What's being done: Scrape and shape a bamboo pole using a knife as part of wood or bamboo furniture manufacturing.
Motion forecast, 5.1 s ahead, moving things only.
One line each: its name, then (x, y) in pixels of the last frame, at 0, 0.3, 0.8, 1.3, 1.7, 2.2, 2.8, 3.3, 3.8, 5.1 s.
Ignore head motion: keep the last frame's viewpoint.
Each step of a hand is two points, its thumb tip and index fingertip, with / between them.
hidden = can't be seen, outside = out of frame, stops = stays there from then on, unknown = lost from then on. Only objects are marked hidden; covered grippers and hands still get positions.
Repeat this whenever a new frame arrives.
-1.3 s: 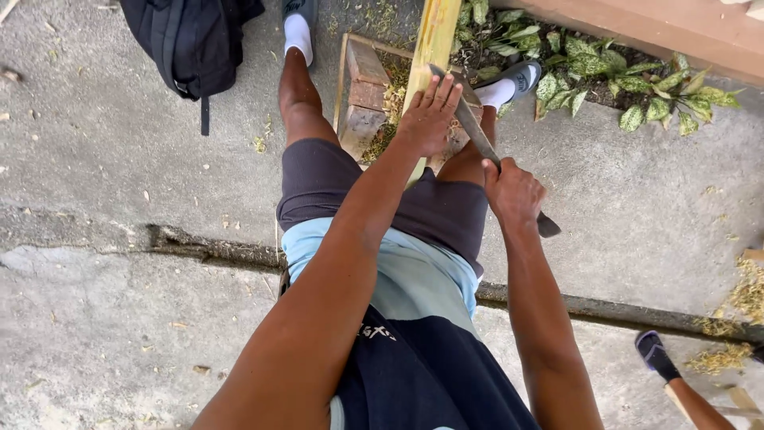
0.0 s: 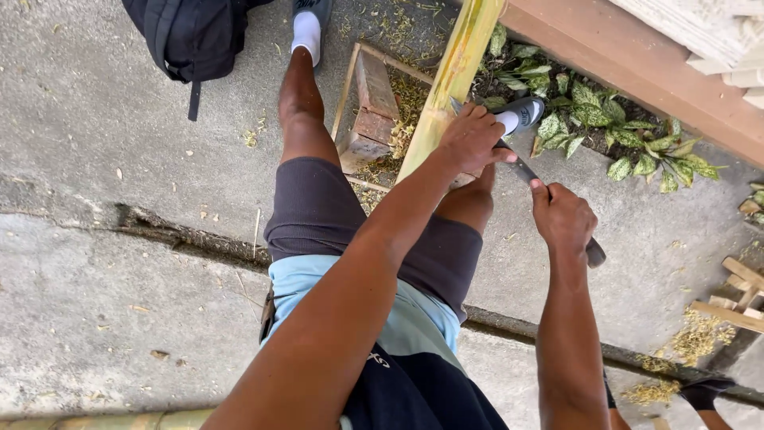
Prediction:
long dark-handled knife: (526, 174) (529, 170) (533, 159) (538, 157) (538, 151) (535, 151) (516, 153) (498, 135) (475, 81) (440, 144)
left hand: (513, 161)/(493, 135) (514, 155)/(492, 132) (518, 148)/(494, 124) (519, 145)/(495, 123) (519, 143)/(494, 124) (517, 138)/(493, 119) (499, 139)/(482, 122) (488, 121)/(487, 95) (453, 72)/(434, 50) (426, 131)/(406, 116)
right hand: (534, 182)/(543, 208) (537, 175)/(551, 204) (540, 166)/(555, 194) (543, 161)/(562, 188) (543, 159)/(564, 184) (542, 156)/(561, 177) (523, 159)/(536, 175) (508, 144)/(522, 167) (482, 91)/(502, 109) (450, 149)/(469, 161)

